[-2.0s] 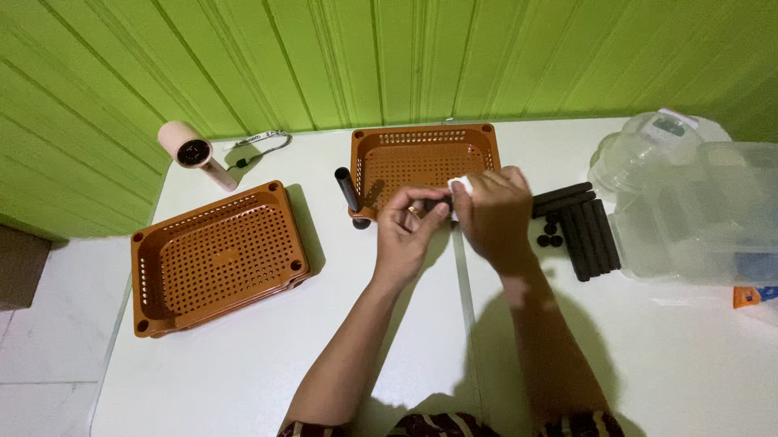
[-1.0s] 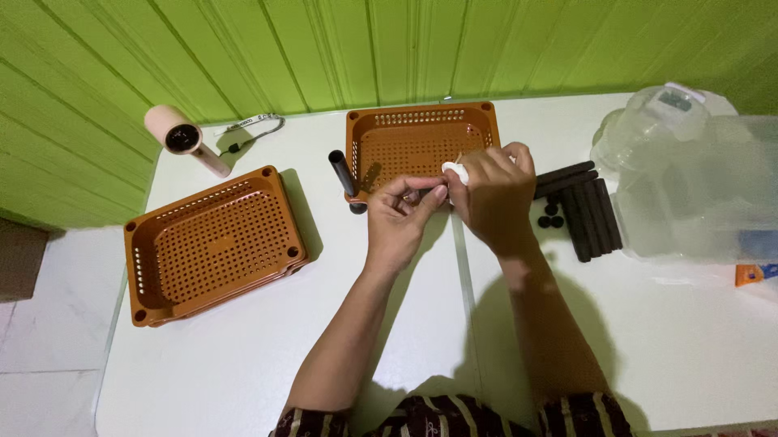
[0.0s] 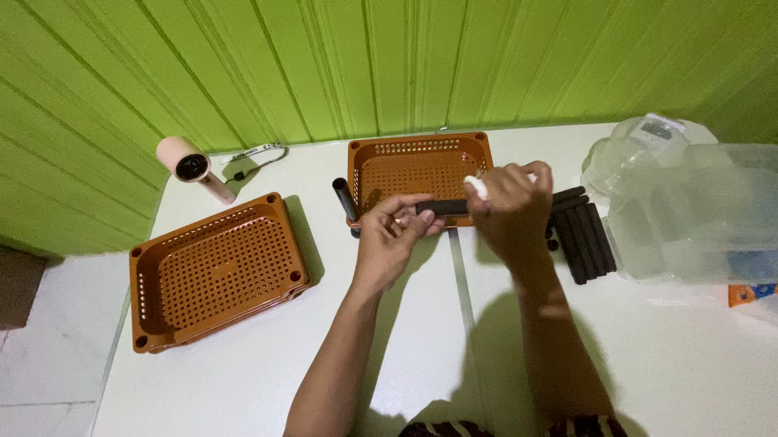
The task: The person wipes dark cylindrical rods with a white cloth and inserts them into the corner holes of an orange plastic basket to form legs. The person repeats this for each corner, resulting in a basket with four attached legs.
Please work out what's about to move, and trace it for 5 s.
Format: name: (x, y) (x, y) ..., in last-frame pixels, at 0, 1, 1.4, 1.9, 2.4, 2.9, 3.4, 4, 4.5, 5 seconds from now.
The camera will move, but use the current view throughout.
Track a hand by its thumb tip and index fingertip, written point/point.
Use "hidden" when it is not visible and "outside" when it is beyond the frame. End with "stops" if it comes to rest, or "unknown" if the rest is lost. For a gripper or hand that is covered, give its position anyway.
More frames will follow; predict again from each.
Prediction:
dark cylindrical rod: (459, 206) (420, 194) (406, 200) (406, 199) (397, 194) (409, 202) (455, 230) (451, 225) (441, 205) (452, 203)
white cloth: (479, 187) (463, 194) (502, 181) (470, 209) (456, 217) (482, 184) (465, 196) (478, 179) (467, 184) (447, 204)
left hand: (429, 215)/(433, 201) (400, 199)/(383, 168) (389, 192)/(379, 171) (392, 190)/(372, 164) (389, 190)/(382, 172) (404, 198)/(394, 172) (452, 228)/(456, 217) (456, 239)/(459, 231) (439, 221)/(439, 196) (439, 232)/(430, 226)
right hand: (467, 181)/(476, 184) (457, 196)/(460, 202) (494, 187)/(488, 184) (450, 217)/(451, 199) (443, 217)/(444, 205) (468, 190)/(476, 169) (456, 185)/(434, 189) (469, 184)/(454, 195) (487, 171)/(444, 167) (455, 186)/(437, 196)

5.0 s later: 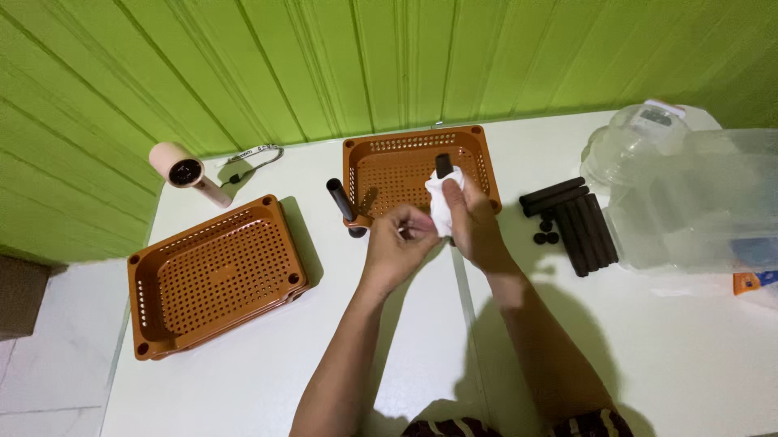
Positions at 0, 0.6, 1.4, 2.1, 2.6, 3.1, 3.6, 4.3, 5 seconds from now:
dark cylindrical rod: (447, 200) (424, 215) (407, 208) (405, 212) (396, 217) (402, 224) (424, 229) (427, 229) (390, 202)
white cloth: (442, 202) (422, 226) (430, 232) (431, 226) (432, 243) (409, 243) (422, 228) (435, 226) (418, 236)
left hand: (435, 230)/(426, 225) (411, 203)/(412, 195) (391, 189)/(395, 170) (385, 194)/(387, 178) (372, 187)/(383, 162) (395, 195)/(395, 172) (412, 206)/(412, 179) (402, 202)/(401, 183) (371, 185)/(381, 181)
right hand: (450, 183)/(432, 194) (416, 211)/(406, 208) (417, 216)/(407, 219) (425, 197)/(406, 229) (419, 224)/(397, 235) (412, 215)/(395, 219) (435, 201)/(408, 216) (431, 196)/(410, 229) (414, 216)/(400, 227)

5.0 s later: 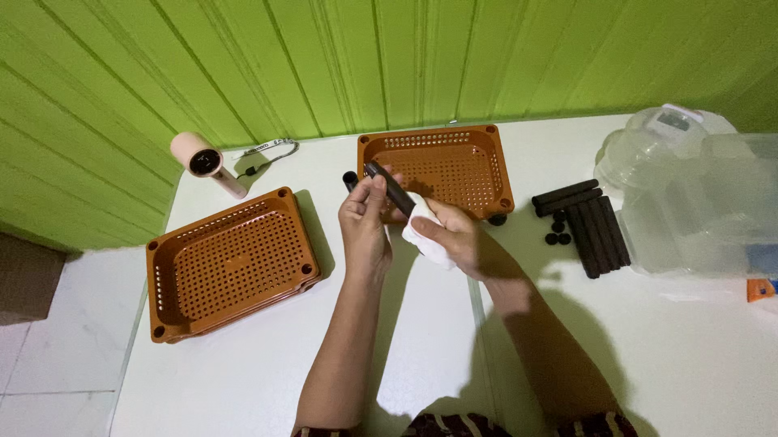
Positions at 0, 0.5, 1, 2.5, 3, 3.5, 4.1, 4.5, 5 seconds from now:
dark cylindrical rod: (400, 198) (393, 198) (396, 183) (415, 195) (422, 195) (424, 197) (414, 196) (402, 196) (412, 201)
white cloth: (427, 232) (426, 241) (428, 228) (474, 197) (482, 211) (479, 194) (443, 212) (420, 220) (443, 221)
left hand: (382, 180)/(392, 176) (377, 179)/(385, 161) (399, 184)/(400, 165) (422, 206)/(428, 184) (432, 212)/(444, 190) (420, 195)/(418, 178) (416, 196)/(413, 180) (403, 185)/(395, 192) (398, 193)/(394, 159)
right hand: (424, 212)/(409, 222) (421, 220)/(406, 235) (425, 210)/(411, 219) (461, 192)/(460, 169) (465, 212)/(470, 212) (475, 182)/(456, 174) (436, 200)/(428, 222) (409, 215)/(413, 212) (437, 190)/(416, 224)

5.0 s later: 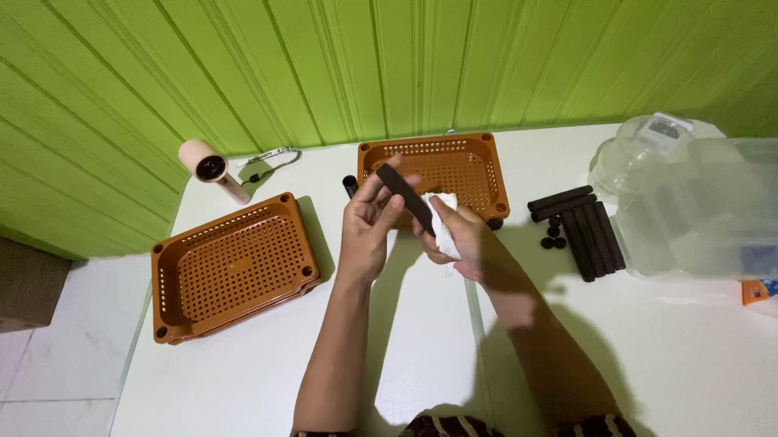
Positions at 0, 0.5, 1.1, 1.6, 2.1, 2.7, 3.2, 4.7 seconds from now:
dark cylindrical rod: (413, 204) (409, 203) (407, 211) (417, 210) (410, 208) (402, 200) (390, 198) (419, 202)
white cloth: (444, 223) (434, 221) (433, 227) (428, 223) (437, 225) (461, 215) (466, 219) (483, 215)
left hand: (400, 196)/(396, 163) (405, 196)/(400, 184) (399, 195)/(407, 178) (408, 198)/(405, 192) (394, 193)/(399, 189) (371, 191)/(380, 184) (385, 193)/(383, 179) (412, 201)/(409, 202)
right hand: (438, 194)/(417, 226) (429, 208)/(438, 234) (429, 209)/(416, 228) (417, 223)/(424, 210) (430, 208)/(417, 219) (443, 217)/(436, 205) (445, 217)/(440, 210) (464, 202)/(475, 200)

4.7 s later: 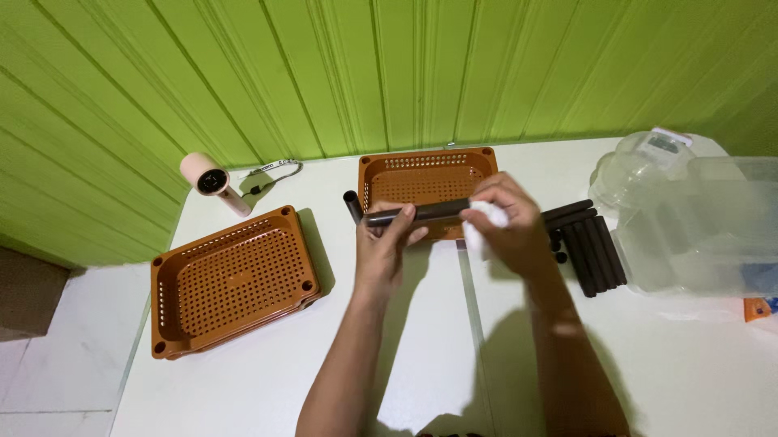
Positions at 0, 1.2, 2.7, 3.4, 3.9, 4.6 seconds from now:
dark cylindrical rod: (419, 212) (484, 230) (466, 222) (505, 202) (472, 183) (398, 216)
white cloth: (483, 226) (484, 215) (462, 228) (500, 202) (455, 229) (430, 250)
left hand: (412, 211)/(409, 212) (474, 241)/(475, 236) (444, 225)/(461, 261) (467, 240)/(461, 259) (448, 237)/(458, 263) (390, 205)/(390, 190)
right hand: (464, 213)/(475, 211) (488, 187)/(472, 205) (466, 204)/(442, 228) (525, 178)/(481, 199) (454, 210)/(437, 226) (419, 241)/(413, 228)

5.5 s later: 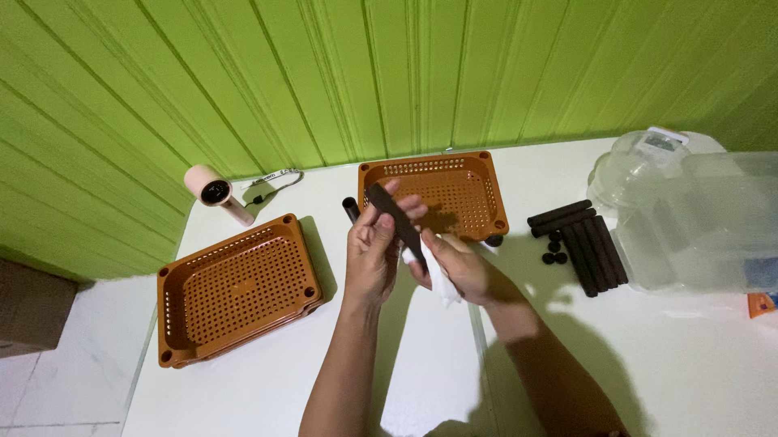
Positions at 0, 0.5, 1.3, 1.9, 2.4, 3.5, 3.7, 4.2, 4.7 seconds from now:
dark cylindrical rod: (399, 223) (463, 246) (434, 238) (468, 160) (388, 130) (363, 144) stops
white cloth: (438, 269) (459, 235) (488, 230) (488, 188) (411, 144) (376, 142) (376, 143) (381, 146) (384, 151)
left hand: (388, 215)/(393, 183) (456, 243)/(459, 227) (430, 227)/(437, 224) (317, 185)/(324, 189) (358, 176)/(351, 174) (371, 181)/(365, 182) stops
right hand: (428, 232)/(418, 273) (460, 204)/(437, 213) (470, 209)/(454, 198) (483, 146)/(473, 154) (387, 127)/(387, 124) (356, 148)/(363, 140) (358, 151)/(365, 144) stops

